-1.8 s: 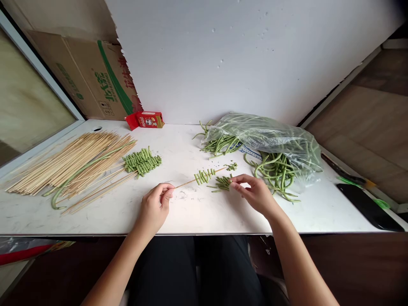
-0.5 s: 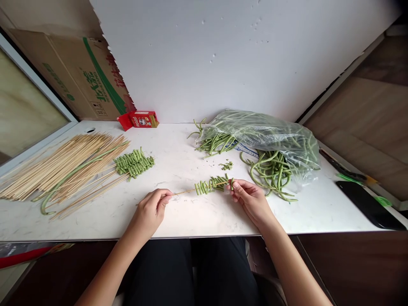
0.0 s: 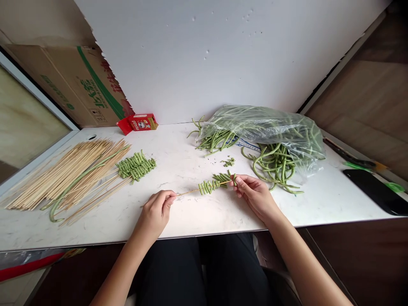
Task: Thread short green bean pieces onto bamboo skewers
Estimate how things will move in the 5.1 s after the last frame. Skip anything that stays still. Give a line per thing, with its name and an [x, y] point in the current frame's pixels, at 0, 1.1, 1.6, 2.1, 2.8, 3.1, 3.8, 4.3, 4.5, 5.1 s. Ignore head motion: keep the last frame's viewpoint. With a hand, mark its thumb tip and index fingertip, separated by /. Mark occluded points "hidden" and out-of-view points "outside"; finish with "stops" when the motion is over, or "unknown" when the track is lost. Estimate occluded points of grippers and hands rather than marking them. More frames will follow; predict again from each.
short green bean piece: [235, 179] [232, 181] [230, 183] stops
right hand: [235, 179]/[231, 182] [234, 180]/[229, 185] [231, 181]/[228, 188] [231, 182]/[228, 188] [233, 181]/[228, 185] [231, 184]/[230, 186] [231, 187]/[231, 189] [230, 187]/[230, 190] [234, 183]/[231, 188] [230, 187]/[231, 189]

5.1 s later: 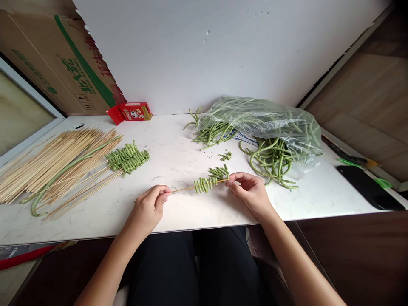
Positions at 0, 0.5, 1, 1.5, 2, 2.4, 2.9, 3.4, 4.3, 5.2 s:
bamboo skewer with green bean pieces: [192, 187] [192, 189] [192, 189] [192, 190] [193, 188] [187, 179] [184, 175] [184, 175] [190, 183] [189, 183]
short green bean piece: [227, 179] [227, 182] [227, 182] [226, 183] [221, 183] [211, 170] [206, 164] [208, 165] hidden hidden
short green bean piece: hidden hidden hidden hidden hidden hidden [218, 173] [224, 169] [227, 173] [226, 173]
left hand: [165, 193]/[168, 193] [164, 193]/[168, 194] [164, 194]/[169, 194] [164, 194]/[169, 195] [165, 193]/[169, 193] [160, 189]/[164, 189] [158, 187]/[161, 186] [158, 187]/[162, 187] [161, 191]/[166, 190] [162, 190]/[165, 189]
right hand: [227, 181]/[228, 183] [227, 183]/[227, 185] [226, 184]/[228, 185] [224, 186]/[225, 186] [224, 183]/[221, 187] [232, 174]/[227, 174] [220, 177]/[215, 171] [225, 170]/[221, 169] [230, 173]/[225, 175] [229, 173]/[225, 176]

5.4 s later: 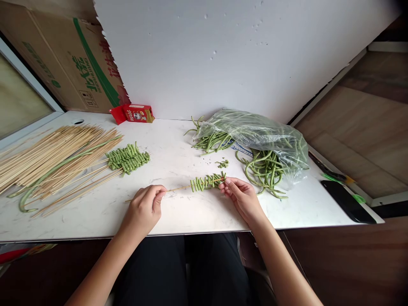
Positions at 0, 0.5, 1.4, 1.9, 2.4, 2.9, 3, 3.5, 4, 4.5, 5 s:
short green bean piece: [224, 180] [224, 181] [223, 183] [220, 185] [219, 187] [218, 189] [218, 189] [218, 190] [218, 191] [219, 190] [213, 194]
left hand: [162, 192]/[165, 191] [161, 192]/[165, 192] [159, 192]/[164, 193] [154, 194]/[163, 194] [151, 196]/[163, 195] [151, 196]/[162, 195] [151, 196]/[162, 196] [151, 198]/[163, 196] [152, 197]/[162, 195] stops
right hand: [226, 180]/[222, 182] [226, 180]/[222, 182] [224, 182]/[221, 185] [222, 185]/[220, 188] [221, 187]/[220, 188] [220, 190]/[219, 191] [220, 191]/[219, 191] [219, 192]/[219, 194] [218, 192]/[218, 195] [220, 188]/[220, 191] [216, 193]/[217, 194]

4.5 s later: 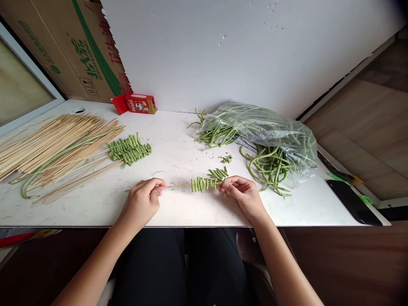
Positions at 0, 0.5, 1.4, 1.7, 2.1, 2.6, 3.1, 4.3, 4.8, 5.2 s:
bamboo skewer with green bean pieces: [189, 185] [190, 189] [183, 174] [184, 174] [184, 176] [189, 183] stops
short green bean piece: [222, 184] [216, 189] [210, 166] [211, 167] hidden hidden hidden hidden hidden hidden
short green bean piece: hidden hidden [208, 181] [204, 180] [224, 175] [228, 173] [228, 173] [226, 175] [225, 177] [224, 179]
right hand: [223, 183]/[223, 186] [219, 188]/[219, 189] [211, 184]/[209, 181] [210, 181]/[206, 183] [226, 176]/[224, 175] [230, 177]/[225, 176] [229, 177]/[225, 176] [226, 179]/[223, 178] [225, 180]/[222, 180] [224, 181]/[221, 181]

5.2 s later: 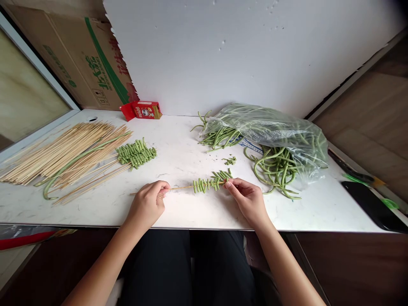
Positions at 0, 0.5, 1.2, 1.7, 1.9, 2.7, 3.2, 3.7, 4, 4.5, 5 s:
bamboo skewer with green bean pieces: [191, 187] [191, 185] [192, 187] [192, 188] [192, 189] [192, 189] [191, 184] [187, 177] [189, 179] [192, 184] [193, 184]
short green bean piece: hidden hidden hidden hidden hidden hidden hidden [221, 182] [224, 180] [233, 176] [231, 176]
right hand: [226, 183]/[224, 183] [230, 181]/[228, 182] [229, 183]/[226, 186] [228, 184]/[226, 187] [227, 185]/[225, 187] [225, 187]/[225, 188] [228, 185]/[225, 183] [224, 185]/[222, 181] [229, 184]/[220, 181] [236, 178]/[232, 176] [233, 178]/[228, 179]

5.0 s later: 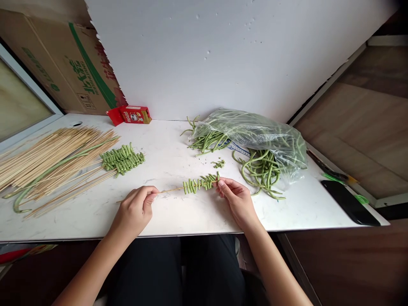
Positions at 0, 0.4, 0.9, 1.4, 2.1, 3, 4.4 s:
short green bean piece: [218, 178] [218, 179] [217, 179] [216, 183] [213, 187] [215, 186] [212, 190]
right hand: [219, 181]/[216, 182] [219, 181]/[215, 181] [218, 182]/[215, 182] [215, 185]/[213, 188] [214, 187]/[213, 190] [215, 184]/[214, 188] [213, 189]/[213, 192]

